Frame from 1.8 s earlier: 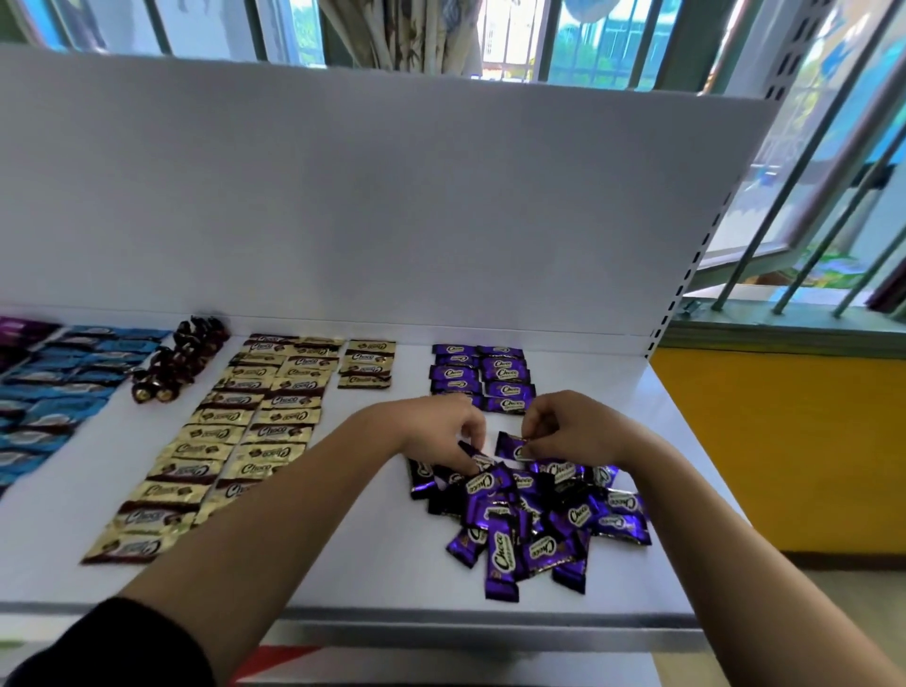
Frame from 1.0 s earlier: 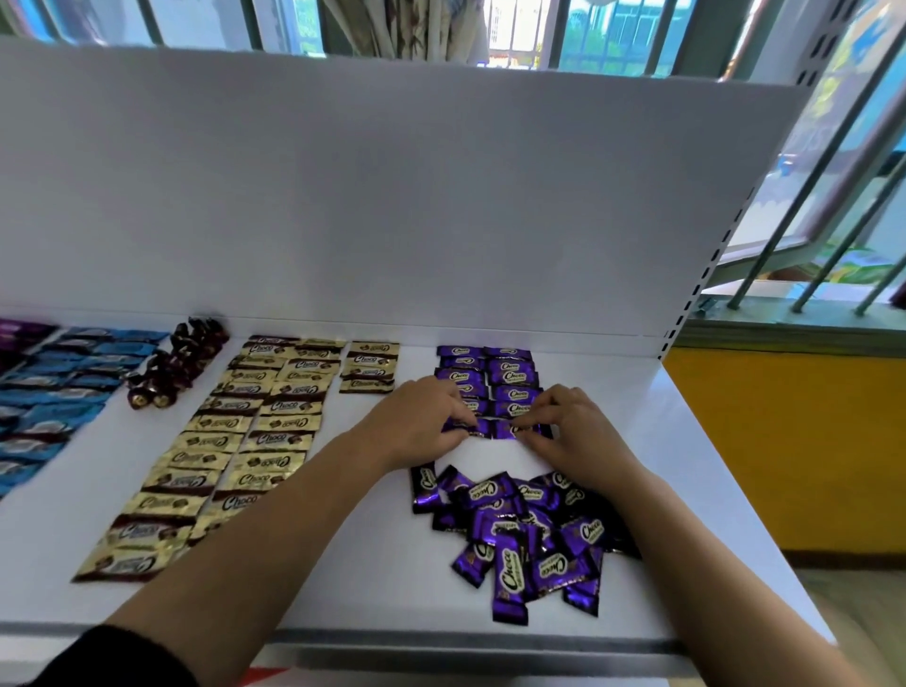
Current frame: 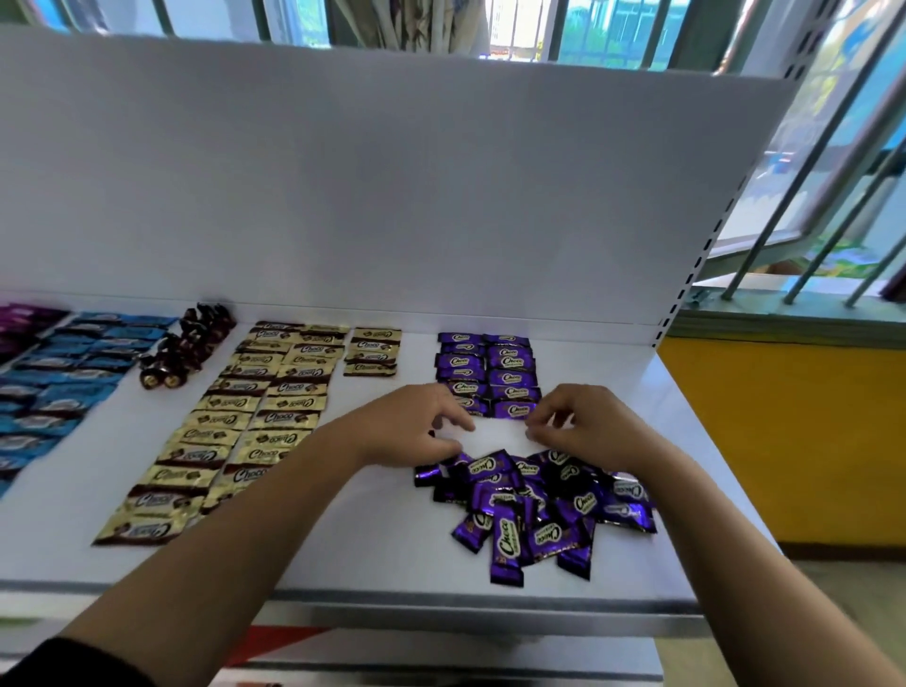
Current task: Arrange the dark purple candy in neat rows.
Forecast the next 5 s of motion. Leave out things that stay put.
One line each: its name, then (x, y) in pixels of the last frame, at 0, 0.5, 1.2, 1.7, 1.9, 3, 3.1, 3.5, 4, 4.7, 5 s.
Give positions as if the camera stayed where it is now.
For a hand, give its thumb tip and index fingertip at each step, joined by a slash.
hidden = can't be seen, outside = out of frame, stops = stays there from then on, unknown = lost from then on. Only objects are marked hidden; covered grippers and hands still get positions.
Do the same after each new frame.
dark purple candy packet: (439, 469) (439, 459) (455, 432) (463, 425) stops
dark purple candy packet: hidden (531, 461) (534, 438) (522, 426) stops
dark purple candy packet: (419, 469) (419, 469) (419, 469) (419, 469) (419, 469) (444, 454) (457, 455) (464, 443) stops
dark purple candy packet: hidden hidden (569, 469) hidden hidden (526, 452) (525, 451) (520, 446) hidden hidden hidden
left hand: (466, 443)/(480, 426) (442, 463)/(453, 446) (455, 436)/(471, 414) (460, 426)/(467, 414) (458, 427)/(457, 418) (444, 463)/(457, 446) (457, 461)/(469, 447) (462, 443)/(475, 431) (478, 496)/(482, 472) (470, 508)/(471, 474) (473, 516)/(472, 485)
right hand: (526, 432)/(528, 427) (544, 467)/(551, 458) (536, 426)/(545, 434) (522, 429)/(513, 419) (520, 426)/(510, 417) (533, 457)/(524, 442) (530, 457)/(523, 442) (524, 453)/(521, 439) (497, 478)/(484, 455) (485, 501)/(473, 474) (499, 505)/(494, 481)

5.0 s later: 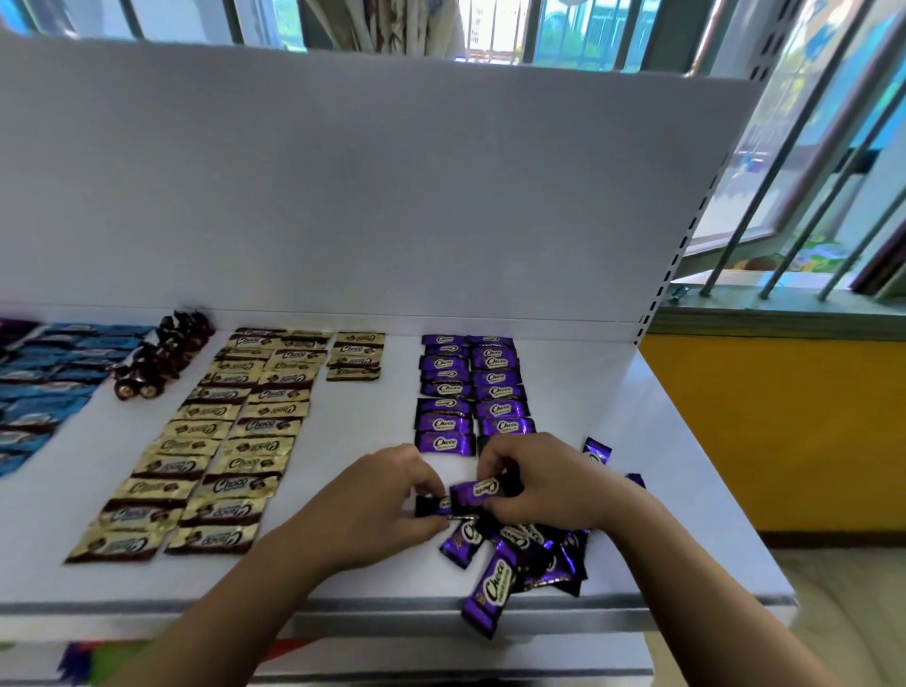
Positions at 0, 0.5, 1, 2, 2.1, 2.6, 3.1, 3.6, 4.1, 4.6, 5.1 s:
dark purple candy packet: (437, 506) (425, 491) (442, 465) (444, 475) stops
dark purple candy packet: (481, 490) (521, 469) (508, 466) (512, 464) (512, 464) (512, 464) (494, 470) (507, 479) stops
dark purple candy packet: (464, 540) (464, 540) (464, 540) (444, 511) (443, 512) (444, 501) (441, 498) (444, 496) (446, 497) stops
dark purple candy packet: (493, 588) (493, 588) (493, 588) (529, 552) (544, 543) (528, 512) (507, 494) stops
dark purple candy packet: hidden hidden hidden hidden hidden hidden (574, 430) (574, 430) (574, 430) (601, 416) (541, 406)
dark purple candy packet: hidden hidden hidden hidden hidden hidden hidden hidden hidden (612, 450) (585, 445)
left hand: (459, 518)/(457, 486) (437, 501)/(441, 474) (455, 469)/(455, 443) (449, 512)/(459, 476) (447, 513)/(457, 476) (449, 503)/(461, 461) (437, 502)/(456, 464) (447, 508)/(461, 467) (499, 465)/(504, 443) (583, 424)/(573, 420) (544, 412)/(536, 405)
right hand: (484, 506)/(479, 482) (521, 473)/(518, 461) (513, 469)/(500, 458) (519, 573)/(514, 540) (533, 566)/(530, 532) (517, 528)/(515, 501) (500, 500)/(485, 480) (569, 499)/(548, 452) (607, 447)/(594, 419) (624, 450)/(628, 439) (589, 451)/(596, 440)

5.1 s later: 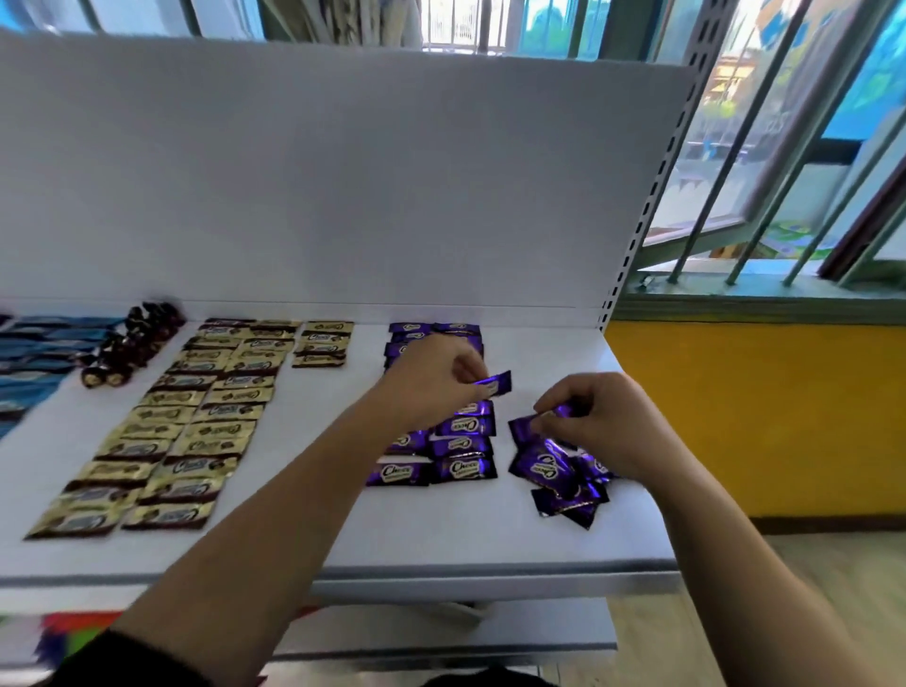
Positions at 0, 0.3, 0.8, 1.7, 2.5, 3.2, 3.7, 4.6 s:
dark purple candy packet: (487, 385) (381, 505) (378, 500) hidden (387, 499) (387, 499) hidden hidden
dark purple candy packet: (538, 425) (467, 504) (463, 492) stops
dark purple candy packet: hidden (560, 420) (560, 420) (576, 399) (377, 533) (382, 526) (390, 524) (390, 524)
dark purple candy packet: hidden hidden hidden (618, 422) (465, 524) stops
dark purple candy packet: hidden hidden hidden hidden hidden hidden (541, 467) (539, 399)
dark purple candy packet: hidden hidden hidden hidden hidden hidden (599, 463) (612, 412)
left hand: (491, 391)/(484, 385) (387, 499)/(400, 481) (389, 492)/(395, 474) (577, 397)/(577, 392) (380, 529)/(393, 505) (384, 528)/(400, 484) (529, 443)/(539, 424) (530, 399)/(530, 388)
right hand: (532, 427)/(538, 416) (457, 507)/(460, 497) (477, 477)/(477, 464) (616, 421)/(632, 418) (467, 524)/(466, 503) (463, 519)/(457, 507) (595, 472)/(578, 447) (616, 418)/(618, 412)

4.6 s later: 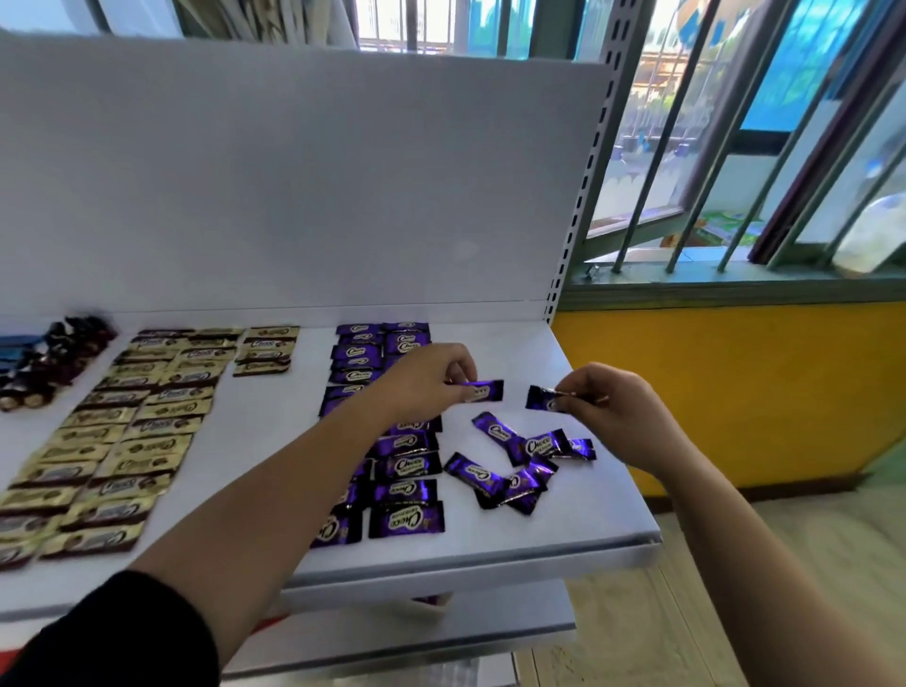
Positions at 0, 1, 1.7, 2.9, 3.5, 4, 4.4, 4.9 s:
dark purple candy packet: (477, 391) (458, 323) stops
dark purple candy packet: (552, 399) (490, 325) stops
dark purple candy packet: (500, 433) (500, 433) (507, 432) (459, 334) stops
dark purple candy packet: (541, 446) (541, 446) (542, 443) (498, 333) stops
dark purple candy packet: (476, 475) (476, 475) (476, 475) (476, 475) (479, 474) (484, 405) (472, 352) (466, 343)
dark purple candy packet: (575, 449) (575, 449) (575, 449) (575, 449) (565, 436) (529, 396) (507, 348) (500, 343)
left hand: (475, 392)/(475, 382) (454, 320)/(454, 325) (509, 428)/(511, 413) (460, 327)/(463, 326) (482, 479)/(492, 454) (489, 404)/(485, 393) (475, 350)/(476, 350) (467, 343)/(466, 339)
right hand: (557, 405)/(558, 399) (497, 321)/(490, 319) (533, 434)/(525, 422) (500, 326)/(499, 325) (546, 421)/(584, 428) (527, 404)/(530, 394) (507, 350)/(502, 341) (500, 345)/(493, 337)

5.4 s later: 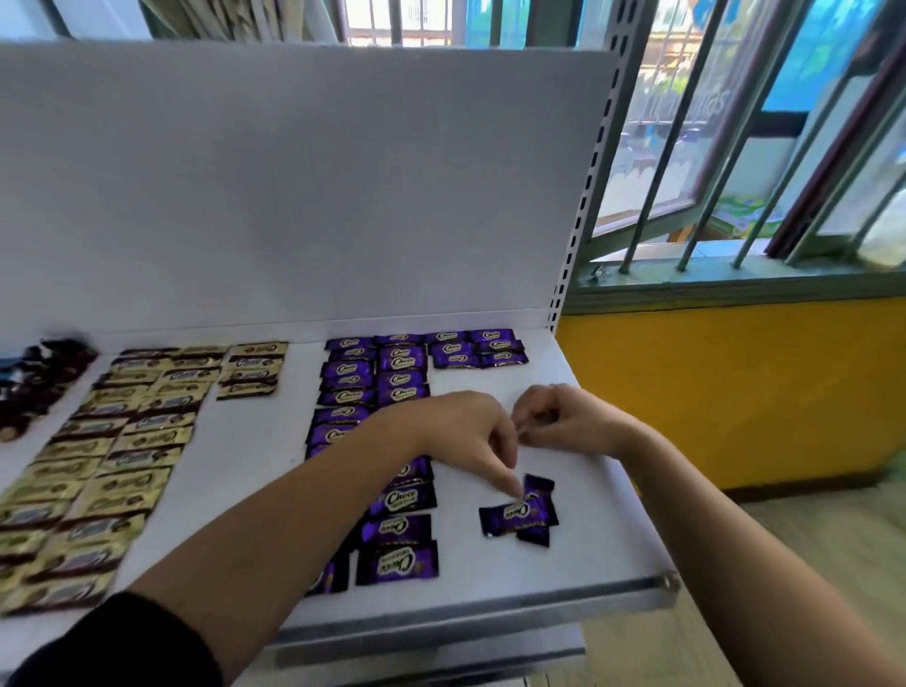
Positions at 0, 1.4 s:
dark purple candy packet: (517, 513) (462, 375)
dark purple candy packet: (537, 501) (505, 369)
left hand: (524, 490)/(511, 469) (458, 379)/(463, 372)
right hand: (520, 440)/(506, 437) (515, 373)/(503, 368)

